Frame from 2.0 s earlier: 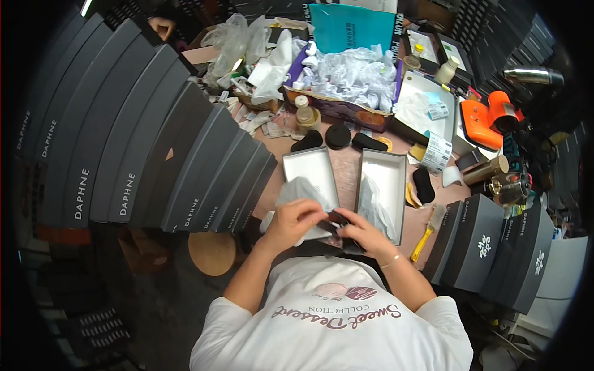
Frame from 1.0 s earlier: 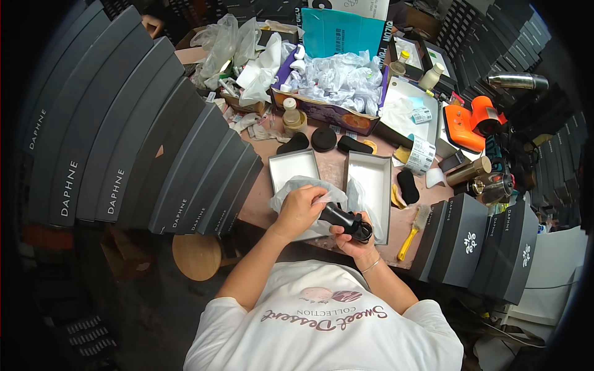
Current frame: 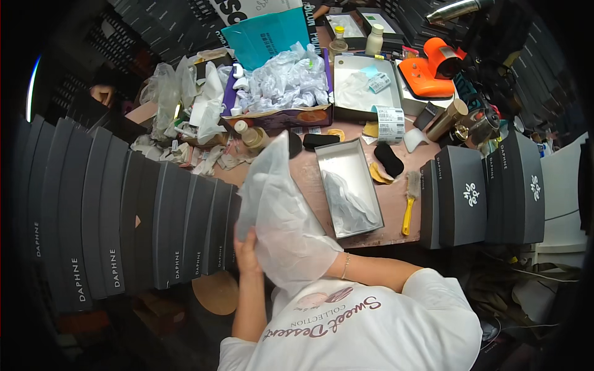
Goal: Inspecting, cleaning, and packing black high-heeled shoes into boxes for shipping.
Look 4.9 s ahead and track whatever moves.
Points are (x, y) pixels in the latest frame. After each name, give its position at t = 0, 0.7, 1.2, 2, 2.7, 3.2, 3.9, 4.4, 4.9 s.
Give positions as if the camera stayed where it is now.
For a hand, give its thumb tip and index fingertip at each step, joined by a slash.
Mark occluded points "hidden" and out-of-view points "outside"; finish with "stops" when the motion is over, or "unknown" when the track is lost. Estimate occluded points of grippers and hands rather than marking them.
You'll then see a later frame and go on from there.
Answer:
white translucent shoe bag: (280, 215) (360, 188) (427, 191) (345, 189) hidden hidden hidden hidden hidden
grey shoebox lid: (260, 198) (260, 198) (260, 198) (287, 201) (348, 202) (340, 211) (328, 231) (358, 245) (471, 214)
grey shoebox base: (349, 188) (349, 188) (349, 188) (344, 192) (338, 211) (334, 212) (329, 231) (358, 240) (445, 190)
left hand: (254, 228)/(245, 215) (351, 184)/(358, 182) (346, 204)/(353, 197) (314, 217)/(308, 213) (307, 235)/(298, 225) (311, 240)/(311, 232) (285, 252)/(315, 251) (312, 269)/(340, 258) (422, 220)/(433, 223)
right hand: (286, 259)/(280, 253) (363, 203)/(363, 190) (439, 206)/(436, 193) (365, 200)/(374, 179) (357, 215)/(362, 200) (348, 225)/(356, 216) (448, 233)/(450, 234) (448, 229)/(456, 235) (488, 239)/(488, 236)

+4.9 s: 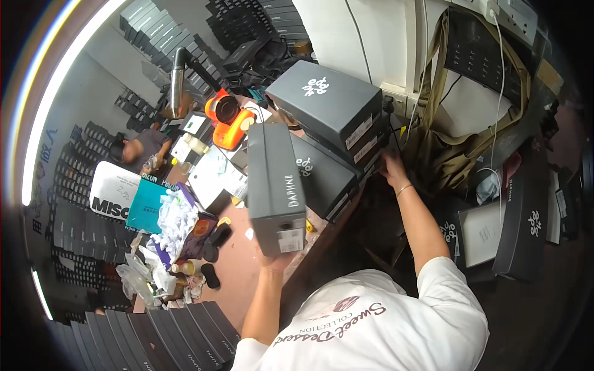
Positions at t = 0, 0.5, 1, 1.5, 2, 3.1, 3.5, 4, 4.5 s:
grey shoebox lid: (286, 181) (276, 193) (265, 237) (260, 253) stops
grey shoebox base: (267, 189) (254, 203) (271, 243) (270, 248) stops
stack of grey shoeboxes: (327, 109) (331, 111) (337, 107) (326, 115) (338, 124) (383, 161) (356, 208) (359, 289) outside
left hand: (263, 225)/(286, 213) (260, 239)/(292, 223) (268, 271)/(266, 264) (268, 239)/(258, 230) (327, 162)/(338, 162) (356, 193)/(372, 198) (344, 233)/(362, 238) (324, 277)/(338, 284) (405, 353)/(402, 356)
right hand: (383, 149)/(388, 145) (384, 141)/(387, 137) (387, 160)/(392, 151) (383, 157)/(382, 149) (403, 172)/(398, 164) (425, 182)/(412, 181) (405, 211)/(401, 201) (397, 307)/(397, 294) unknown

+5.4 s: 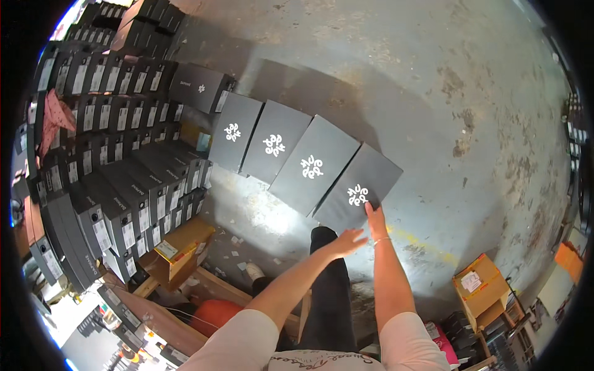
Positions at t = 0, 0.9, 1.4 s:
left hand: (364, 239)/(360, 228) (220, 342)/(223, 336) (196, 357)/(201, 348)
right hand: (369, 201)/(375, 199) (214, 268)/(220, 266) (176, 348)/(174, 338)

